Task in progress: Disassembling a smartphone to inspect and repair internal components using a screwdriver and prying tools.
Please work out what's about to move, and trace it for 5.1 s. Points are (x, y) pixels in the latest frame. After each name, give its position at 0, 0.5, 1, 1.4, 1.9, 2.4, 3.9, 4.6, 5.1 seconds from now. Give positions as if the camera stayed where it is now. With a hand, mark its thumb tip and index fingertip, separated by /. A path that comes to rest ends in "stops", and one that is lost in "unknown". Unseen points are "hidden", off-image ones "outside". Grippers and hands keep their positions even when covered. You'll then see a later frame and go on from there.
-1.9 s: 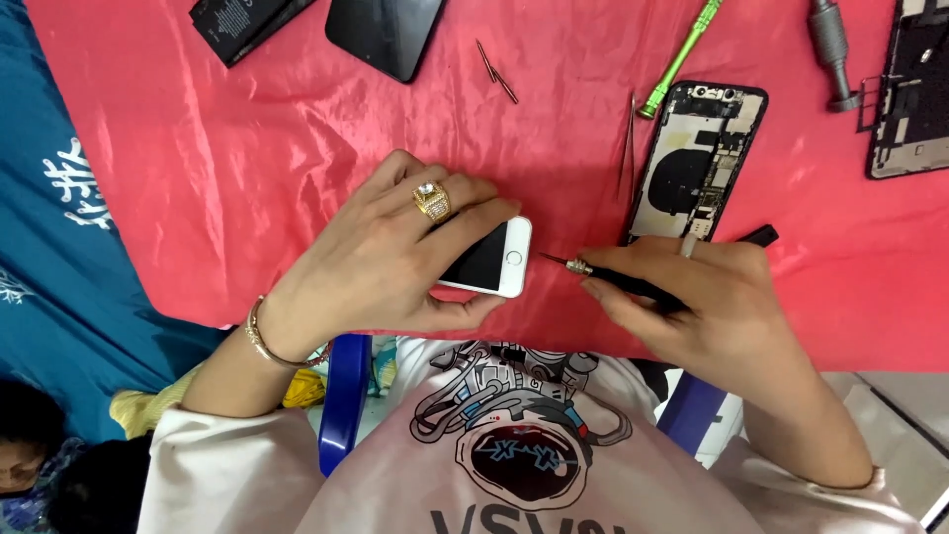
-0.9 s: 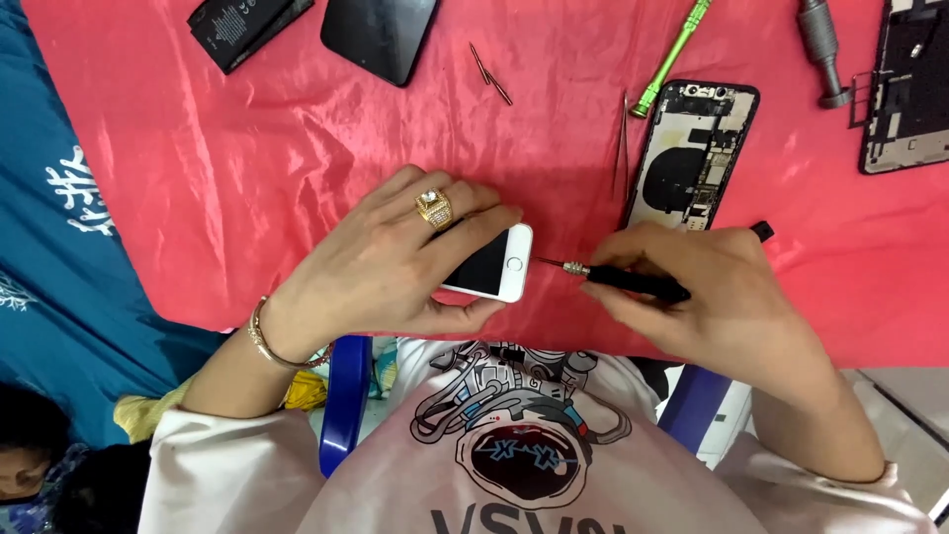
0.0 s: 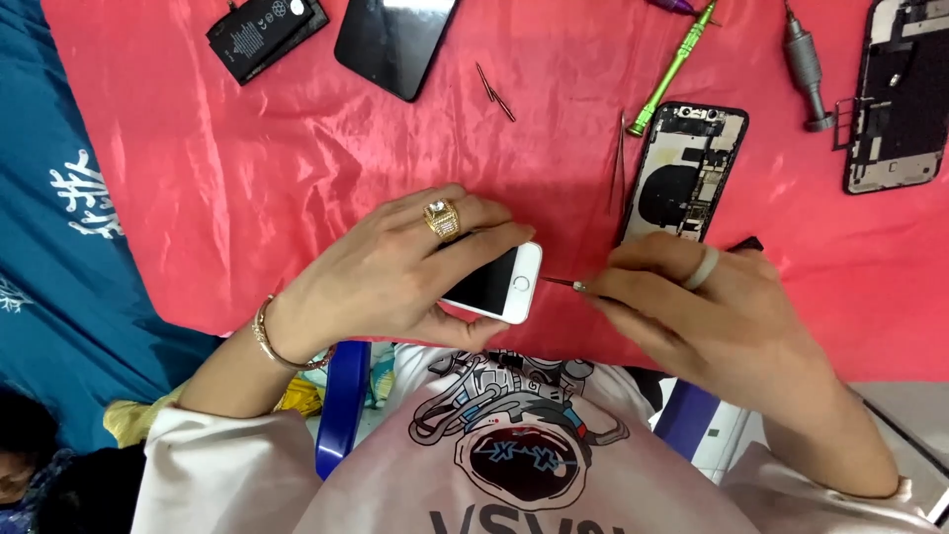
white smartphone: (486, 277) (483, 284) (483, 287) (487, 286) (492, 288) (485, 307) (460, 293) (465, 283) (459, 251)
black-handled precision screwdriver: (601, 292) (606, 307) (622, 304) (625, 305) (633, 302) (649, 306) (604, 291) (605, 284) (608, 240)
left hand: (506, 314)/(527, 232) (505, 319)/(524, 233) (508, 323)/(527, 235) (509, 318)/(531, 232) (515, 319)/(534, 232) (503, 341)/(542, 240) (492, 314)/(500, 229) (500, 309)/(506, 227) (494, 275)/(494, 194)
right hand: (609, 302)/(605, 278) (605, 308)/(601, 283) (600, 328)/(615, 281) (609, 322)/(619, 283) (608, 319)/(619, 286) (630, 323)/(638, 287) (583, 311)/(585, 280) (579, 307)/(573, 276) (580, 254)/(574, 239)

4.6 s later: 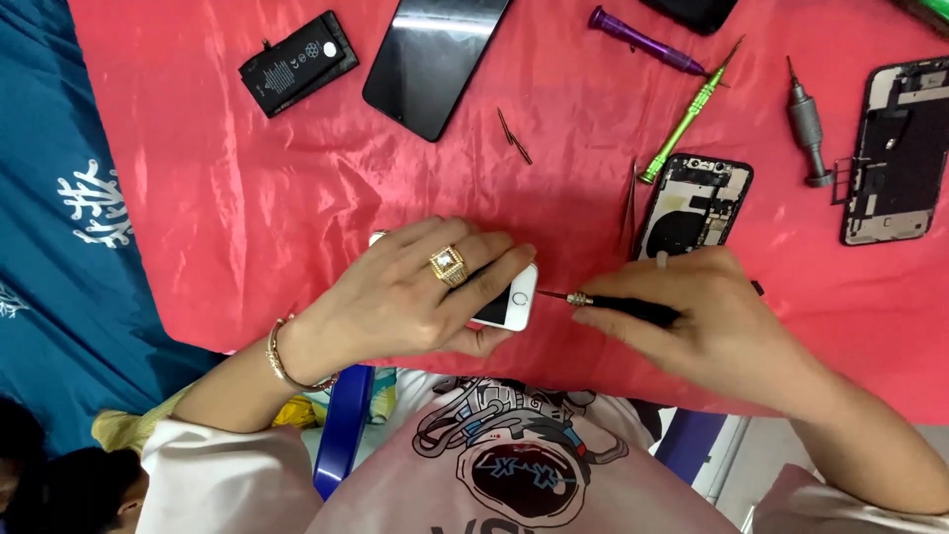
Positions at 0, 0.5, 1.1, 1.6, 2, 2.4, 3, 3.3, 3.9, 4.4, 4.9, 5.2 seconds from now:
white smartphone: (489, 297) (479, 267) (478, 253) stops
black-handled precision screwdriver: (615, 304) (618, 263) (596, 192) (583, 199) (583, 195) (590, 214) (578, 219) (591, 224) (624, 272) (629, 292) stops
small copper-colored screwdriver bits: (513, 138) (513, 138) (524, 158) (520, 143) stops
left hand: (514, 324)/(526, 247) (508, 292)/(513, 215) (522, 151)/(517, 151) (521, 147)/(510, 159) (519, 146)/(511, 161) (517, 147)/(510, 160) (518, 151)/(512, 160) (522, 193)/(522, 188) (533, 251)/(543, 237) (536, 273)/(547, 257) (540, 274)/(551, 261) (545, 277)/(556, 266)
right hand: (590, 325)/(585, 296) (591, 275)/(585, 260) (577, 199)/(568, 174) (567, 201)/(557, 177) (567, 197)/(556, 178) (575, 215)/(561, 198) (565, 217)/(555, 201) (576, 227)/(564, 210) (611, 280)/(604, 245) (615, 301)/(606, 266) stops

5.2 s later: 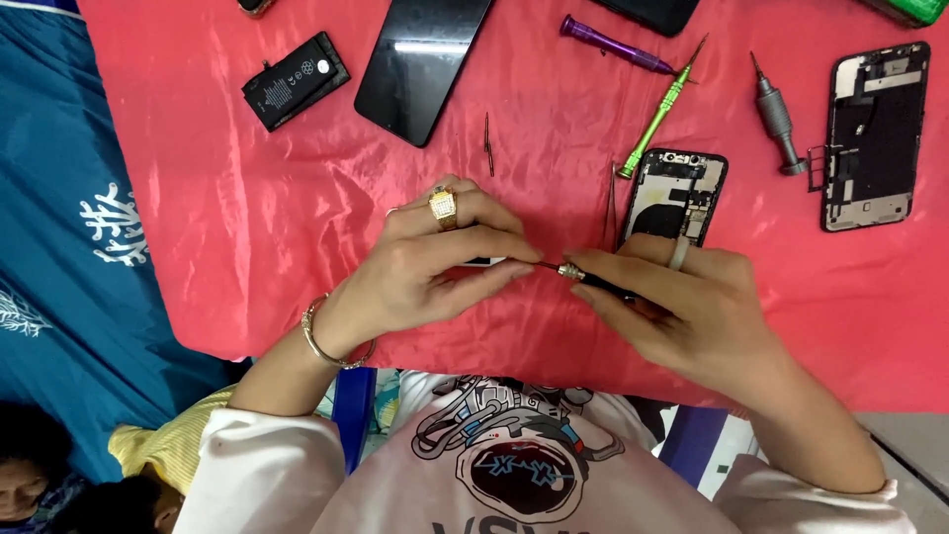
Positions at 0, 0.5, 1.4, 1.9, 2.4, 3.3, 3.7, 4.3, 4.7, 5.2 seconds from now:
black-handled precision screwdriver: (601, 283) (605, 285) (617, 284) (619, 289) (616, 291) (601, 276) (612, 284) (616, 283) (618, 288) (624, 259)
left hand: (522, 269)/(530, 257) (517, 266)/(521, 252) (526, 269)/(532, 250) (528, 273)/(532, 256) (528, 276)/(532, 261) (563, 277)/(564, 260) (579, 273)/(586, 269) (579, 276)/(581, 265) (562, 270)/(563, 259) (534, 182)/(537, 179)
right hand: (589, 290)/(580, 257) (594, 293)/(584, 259) (595, 299)/(595, 262) (599, 302)/(597, 270) (598, 308)/(596, 271) (583, 276)/(598, 248) (575, 287)/(589, 272) (587, 285)/(604, 268) (592, 284)/(611, 267) (595, 246)/(613, 231)

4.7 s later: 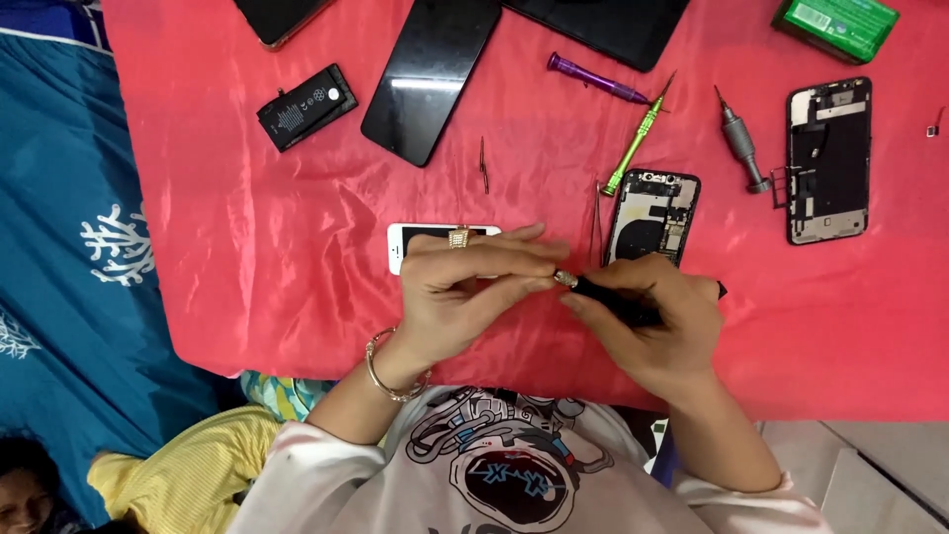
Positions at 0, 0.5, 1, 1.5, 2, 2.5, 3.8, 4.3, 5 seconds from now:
black-handled precision screwdriver: (601, 295) (607, 267) (608, 258) (567, 293) (592, 288) (591, 290) (601, 307) (603, 311) (601, 303)
left hand: (547, 278)/(547, 268) (521, 194)/(523, 191) (509, 224)/(520, 198) (544, 296)/(555, 268) (550, 301)/(543, 242) (560, 293)/(558, 265) (559, 314)/(563, 285) (566, 299)/(547, 285) (561, 313)/(567, 279)
right hand: (577, 291)/(595, 275) (580, 255)/(596, 241) (593, 256)/(588, 246) (565, 287)/(554, 287) (574, 284)/(573, 273) (573, 287)/(574, 273) (576, 318)/(588, 294) (571, 319)/(586, 293) (579, 315)/(589, 290)

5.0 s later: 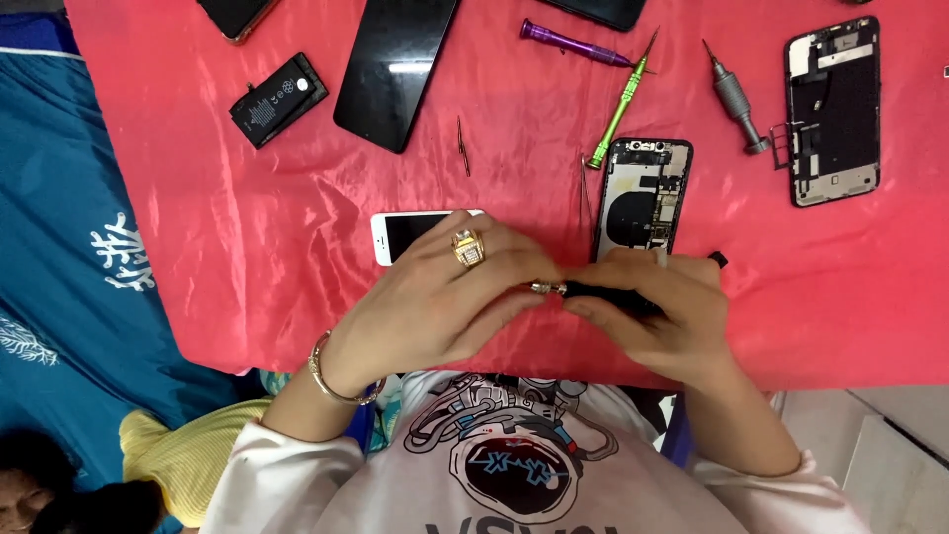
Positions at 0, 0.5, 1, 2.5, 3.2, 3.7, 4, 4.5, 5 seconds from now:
black-handled precision screwdriver: (587, 292) (589, 295) (589, 302) (577, 308) (585, 293) (580, 300) (596, 283) (607, 251) (592, 222)
left hand: (543, 306)/(547, 270) (524, 295)/(516, 266) (518, 301)/(516, 291) (530, 303)/(514, 303) (517, 299)/(509, 281) (513, 295)/(515, 294) (507, 263)/(507, 245) (506, 169)/(494, 171) (460, 200)/(453, 199)
right hand: (568, 305)/(576, 279) (568, 309)/(576, 277) (564, 315)/(579, 282) (551, 316)/(554, 294) (565, 304)/(564, 290) (565, 306)/(565, 296) (577, 290)/(576, 281) (590, 251)/(589, 241) (561, 233)/(564, 214)

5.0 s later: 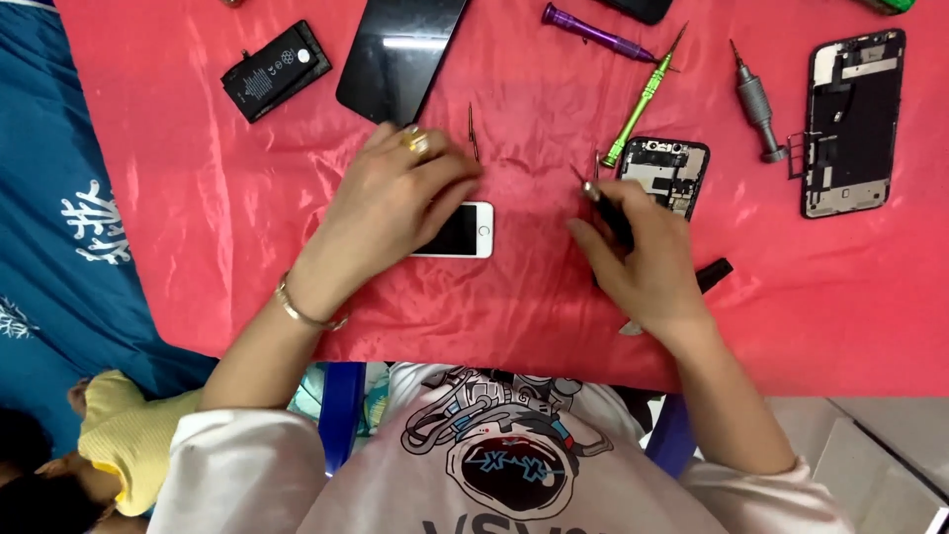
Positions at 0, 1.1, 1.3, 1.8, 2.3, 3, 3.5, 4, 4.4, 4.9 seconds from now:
white smartphone: (448, 231) (421, 249) (423, 259) (445, 281) (437, 296) (418, 309) (416, 315) (415, 314) (421, 315) (423, 313)
black-handled precision screwdriver: (609, 214) (533, 167) (529, 168) (587, 245) (592, 290) (598, 327) (599, 336) (574, 362) (562, 384) (602, 364)
left hand: (479, 181)/(472, 179) (452, 285)/(431, 205) (454, 293)/(431, 213) (473, 324)/(455, 226) (471, 331)/(446, 239) (455, 336)/(429, 254) (451, 332)/(419, 256) (454, 342)/(419, 258) (462, 351)/(427, 255) (465, 351)/(435, 255)
right hand: (576, 223)/(582, 204) (521, 175)/(525, 154) (524, 180)/(533, 156) (550, 284)/(547, 258) (538, 313)/(539, 289) (539, 320)/(542, 302) (541, 323)/(544, 309) (523, 330)/(529, 314) (521, 332)/(528, 316) (556, 358)/(584, 317)

